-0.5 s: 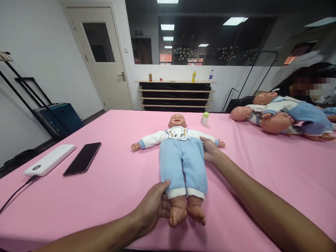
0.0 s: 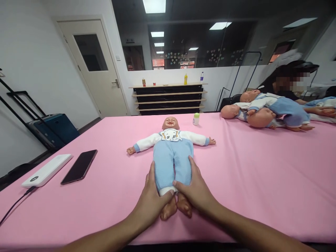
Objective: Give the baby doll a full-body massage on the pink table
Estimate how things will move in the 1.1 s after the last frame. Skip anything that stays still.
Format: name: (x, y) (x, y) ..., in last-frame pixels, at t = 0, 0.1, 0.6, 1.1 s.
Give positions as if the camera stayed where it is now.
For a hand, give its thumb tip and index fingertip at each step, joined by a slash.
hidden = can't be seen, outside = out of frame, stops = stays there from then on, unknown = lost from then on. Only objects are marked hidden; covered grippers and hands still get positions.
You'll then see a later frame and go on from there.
left hand: (170, 187)/(155, 162) (171, 185)/(157, 159) (161, 184)/(162, 161) (146, 148)/(145, 143)
right hand: (178, 181)/(191, 156) (179, 184)/(188, 157) (193, 179)/(190, 154) (193, 141)/(195, 135)

